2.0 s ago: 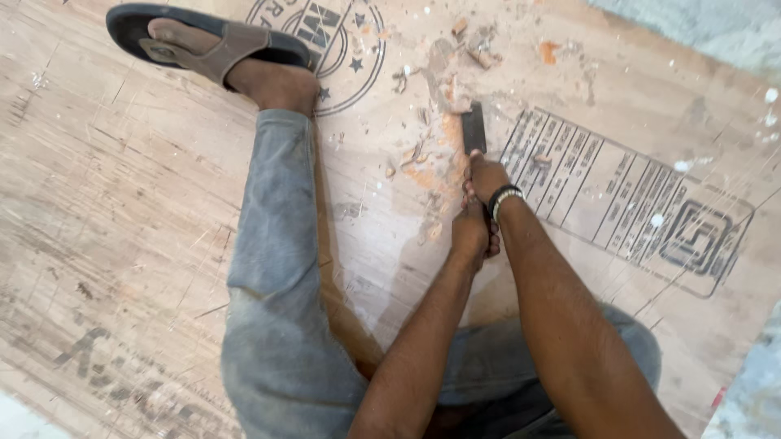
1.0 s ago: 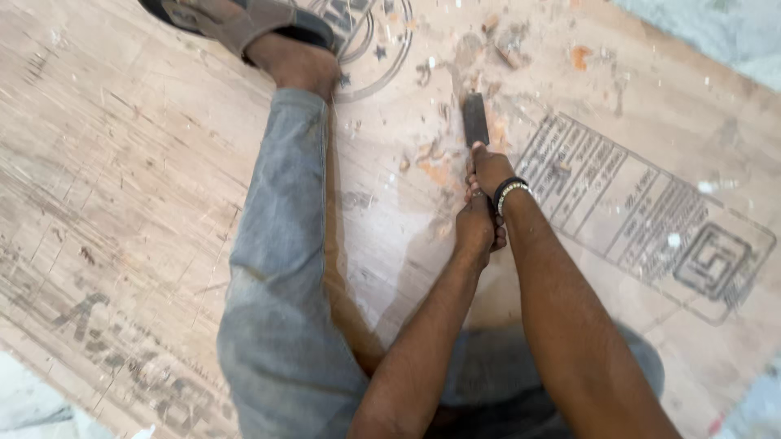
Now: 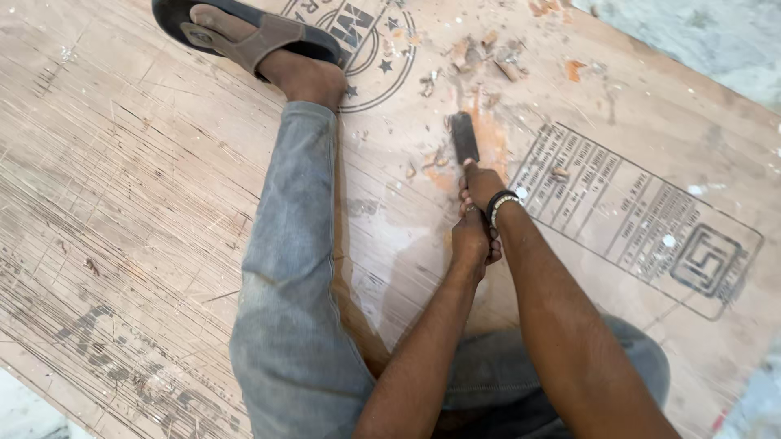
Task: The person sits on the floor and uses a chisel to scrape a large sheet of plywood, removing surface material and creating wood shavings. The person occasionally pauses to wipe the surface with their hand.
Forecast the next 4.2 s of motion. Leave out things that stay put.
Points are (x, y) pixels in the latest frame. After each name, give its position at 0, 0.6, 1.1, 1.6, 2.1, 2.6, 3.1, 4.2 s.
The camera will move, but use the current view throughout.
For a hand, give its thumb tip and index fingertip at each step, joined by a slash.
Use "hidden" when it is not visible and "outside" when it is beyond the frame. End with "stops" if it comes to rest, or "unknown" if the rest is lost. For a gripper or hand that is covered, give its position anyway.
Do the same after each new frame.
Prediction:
flat steel chisel: (466, 146) (468, 142) (462, 97) (503, 208) (511, 150) (511, 160) (513, 143) (502, 160)
left hand: (468, 200)/(489, 223) (468, 195)/(489, 217) (460, 150)/(478, 173) (494, 263)/(511, 293) (506, 207)/(524, 228) (501, 218)/(517, 239) (506, 200)/(521, 223) (497, 221)/(516, 238)
right hand: (468, 159)/(464, 186) (471, 154)/(467, 183) (462, 108)/(456, 136) (503, 218)/(490, 241) (510, 163)/(501, 189) (508, 173)/(498, 199) (508, 155)/(500, 181) (499, 171)/(490, 198)

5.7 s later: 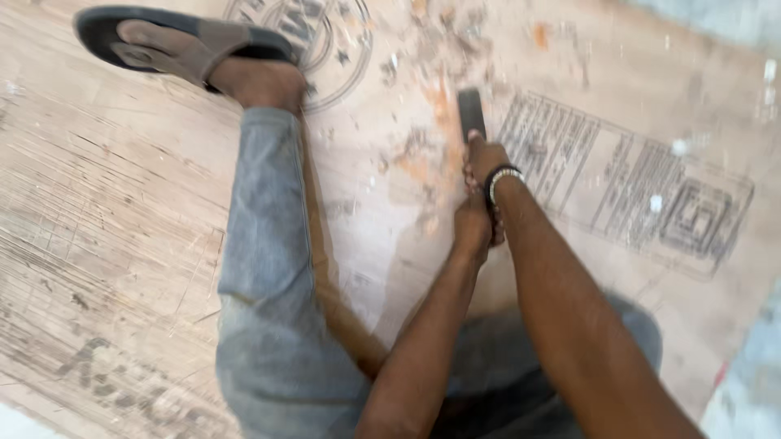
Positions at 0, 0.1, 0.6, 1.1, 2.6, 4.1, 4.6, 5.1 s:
flat steel chisel: (472, 121) (471, 155) (462, 125) (458, 133) (442, 143) (417, 82) (437, 115) (442, 93)
left hand: (473, 194)/(491, 215) (473, 209)/(491, 230) (471, 185)/(492, 203) (461, 191)/(480, 216) (453, 195)/(473, 217) (425, 140)/(444, 161) (446, 179)/(464, 201) (445, 145)/(463, 165)
right hand: (471, 142)/(468, 175) (471, 158)/(467, 193) (466, 134)/(461, 165) (458, 141)/(454, 172) (445, 149)/(443, 178) (421, 96)/(418, 122) (442, 134)/(438, 160) (443, 103)/(440, 128)

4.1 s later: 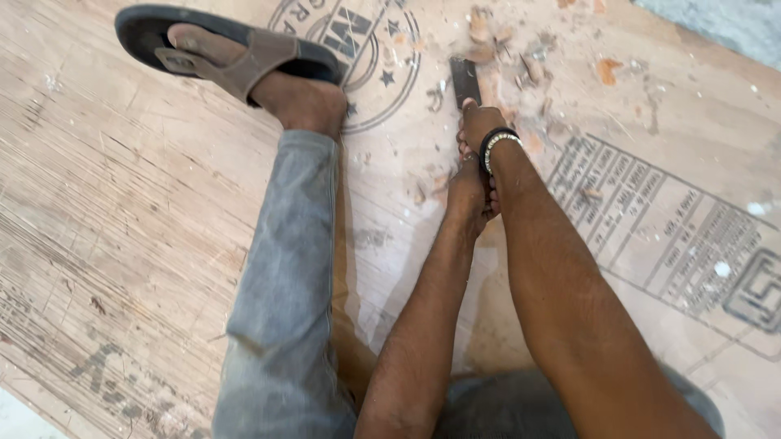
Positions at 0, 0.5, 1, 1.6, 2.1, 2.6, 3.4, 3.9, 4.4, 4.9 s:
flat steel chisel: (466, 88) (486, 128) (492, 102) (495, 153) (493, 73) (492, 154) (499, 163) (536, 93) (526, 200) (540, 132)
left hand: (469, 154)/(488, 180) (488, 202)/(508, 229) (490, 162)/(509, 187) (496, 224)/(517, 252) (486, 139)/(506, 167) (495, 222)/(515, 249) (503, 232)/(522, 262) (527, 185)/(543, 211) (524, 273)/(539, 296) (530, 205)/(546, 236)
right hand: (468, 103)/(461, 131) (487, 147)/(479, 175) (490, 111)/(484, 138) (494, 164)/(486, 195) (490, 85)/(481, 116) (492, 163)/(486, 193) (498, 170)/(493, 203) (513, 145)/(505, 174) (526, 212)/(516, 242) (536, 148)/(522, 178)

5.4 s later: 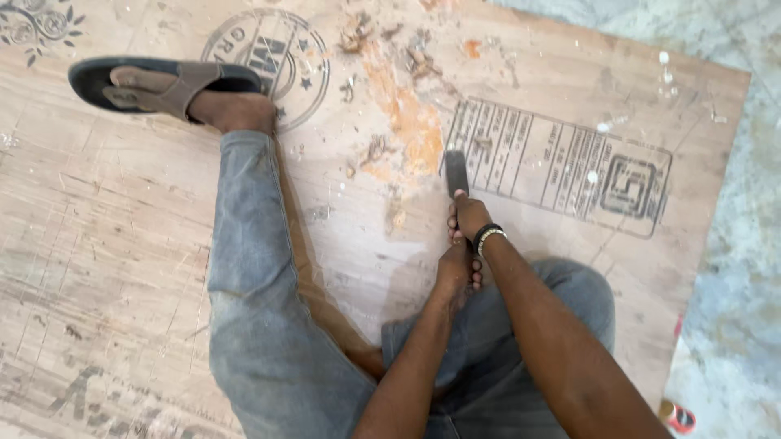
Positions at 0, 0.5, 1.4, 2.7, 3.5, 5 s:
flat steel chisel: (456, 178) (457, 164) (459, 174) (458, 123) (454, 149) (453, 167)
left hand: (458, 231)/(475, 253) (459, 224)/(474, 240) (457, 236)/(474, 260) (461, 169)/(479, 190) (465, 206)/(483, 225) (452, 218)/(470, 242)
right hand: (459, 191)/(452, 214) (460, 177)/(454, 203) (461, 189)/(453, 216) (461, 132)/(456, 160) (458, 159)/(455, 188) (455, 176)/(448, 201)

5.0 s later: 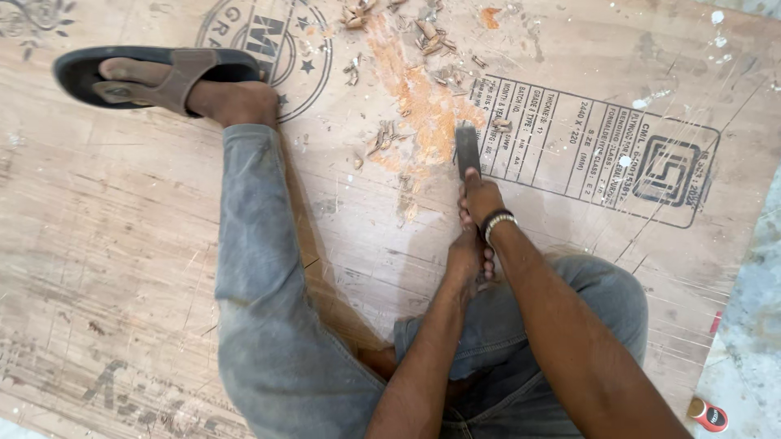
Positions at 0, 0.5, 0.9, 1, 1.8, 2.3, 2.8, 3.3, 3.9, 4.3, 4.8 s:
flat steel chisel: (469, 156) (463, 123) (453, 112) (450, 89) (448, 119) (443, 122) (443, 126) (483, 164) (484, 114) (490, 164) (492, 97)
left hand: (467, 213)/(487, 238) (464, 181)/(485, 207) (456, 171)/(479, 195) (451, 146)/(474, 174) (455, 174)/(478, 197) (456, 177)/(478, 201) (460, 192)/(482, 212) (483, 222)/(499, 246) (481, 175)/(501, 200) (489, 228)/(507, 252) (490, 157)/(510, 181)
right hand: (470, 165)/(463, 192) (464, 134)/(459, 165) (458, 123)/(455, 157) (454, 101)/(451, 131) (451, 127)/(451, 157) (446, 130)/(446, 160) (449, 136)/(450, 168) (488, 176)/(478, 198) (486, 133)/(484, 151) (492, 177)/(483, 204) (492, 110)/(485, 142)

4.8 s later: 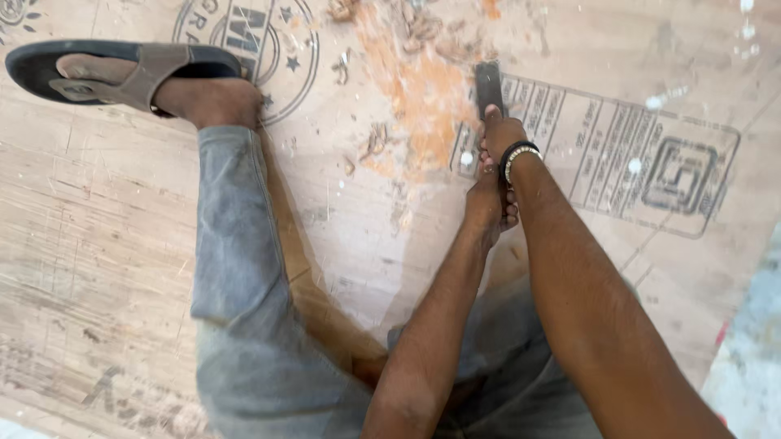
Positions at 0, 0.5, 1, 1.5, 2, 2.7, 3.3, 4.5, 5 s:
flat steel chisel: (489, 94) (484, 146) (476, 109) (464, 82) (479, 137) (489, 85) (507, 111) (521, 36) (537, 141)
left hand: (486, 160)/(507, 186) (484, 211)/(506, 235) (479, 173)/(503, 200) (467, 145)/(488, 175) (480, 203)/(501, 231) (485, 144)/(504, 176) (499, 175)/(519, 206) (511, 102)/(530, 133) (527, 211)/(546, 239)
right hand: (490, 107)/(482, 141) (485, 153)/(478, 185) (476, 119)/(473, 155) (468, 93)/(462, 126) (479, 148)/(472, 179) (490, 94)/(481, 126) (504, 119)/(495, 159) (519, 51)/(507, 87) (532, 153)/(518, 183)

